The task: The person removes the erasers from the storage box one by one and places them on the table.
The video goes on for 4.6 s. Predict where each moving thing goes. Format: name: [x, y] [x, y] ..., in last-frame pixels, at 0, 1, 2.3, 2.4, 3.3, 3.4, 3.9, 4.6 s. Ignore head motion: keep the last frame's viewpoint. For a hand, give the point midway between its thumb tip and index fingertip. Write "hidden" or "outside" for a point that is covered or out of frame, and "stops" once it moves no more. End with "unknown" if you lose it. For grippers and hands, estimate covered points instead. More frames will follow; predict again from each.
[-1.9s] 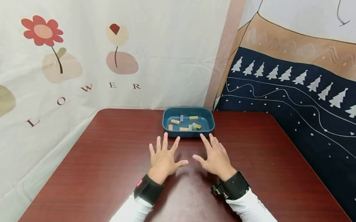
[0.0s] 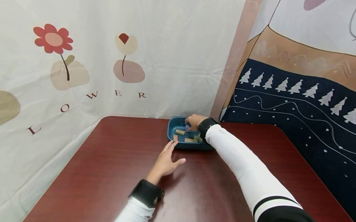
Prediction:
purple and green eraser: [187, 129] hidden hidden hidden hidden hidden [191, 128] [191, 141]
right hand: [187, 128] [188, 132] [188, 134] [188, 135] [191, 129] [192, 129] [193, 130] [191, 146]

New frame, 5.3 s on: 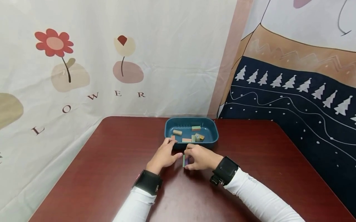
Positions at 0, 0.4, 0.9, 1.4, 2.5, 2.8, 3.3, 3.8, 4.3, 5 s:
purple and green eraser: [185, 160] [183, 169] stops
right hand: [186, 166] [185, 174] [185, 176] [185, 176] [184, 163] [185, 154] [189, 141] [194, 139] stops

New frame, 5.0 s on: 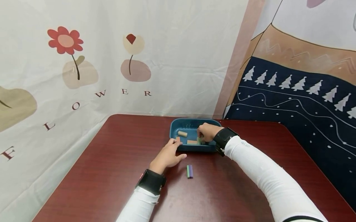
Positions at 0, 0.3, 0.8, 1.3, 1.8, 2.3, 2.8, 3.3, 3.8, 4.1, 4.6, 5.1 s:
light blue eraser: [201, 139] [202, 139] [203, 136] [204, 137] [203, 148] [202, 165] [200, 173] stops
right hand: [201, 140] [202, 138] [204, 135] [205, 137] [202, 147] [201, 161] [199, 168] [197, 169] [197, 169] [197, 169] [196, 165] [194, 154]

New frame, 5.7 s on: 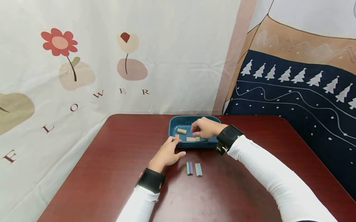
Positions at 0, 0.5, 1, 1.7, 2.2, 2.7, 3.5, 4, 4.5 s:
right hand: [193, 135] [196, 128] [199, 128] [199, 130] [199, 131] [198, 131] [200, 126] [198, 129] [198, 136]

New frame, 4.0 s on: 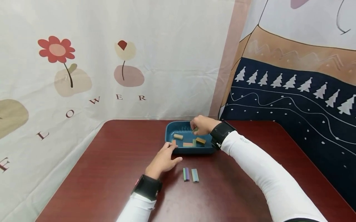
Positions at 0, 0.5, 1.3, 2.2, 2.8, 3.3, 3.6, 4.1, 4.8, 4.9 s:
green and orange eraser: [195, 129] [196, 137] [202, 158] [203, 171] stops
right hand: [194, 134] [194, 141] [201, 162] [203, 175] [201, 175] [200, 173] [199, 159] [203, 138] stops

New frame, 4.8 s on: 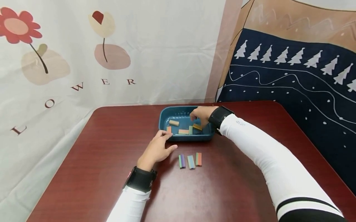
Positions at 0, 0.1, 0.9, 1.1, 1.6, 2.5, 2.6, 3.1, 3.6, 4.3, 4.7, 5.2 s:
yellow eraser: [197, 128] [197, 128] [197, 128] [196, 128] [195, 128] [197, 123] [197, 122] [197, 121] [199, 126] [202, 135] [206, 149] [206, 157]
right hand: [198, 126] [197, 126] [197, 128] [197, 128] [196, 129] [193, 122] [192, 121] [192, 119] [198, 122] [203, 139] [206, 148] [208, 154]

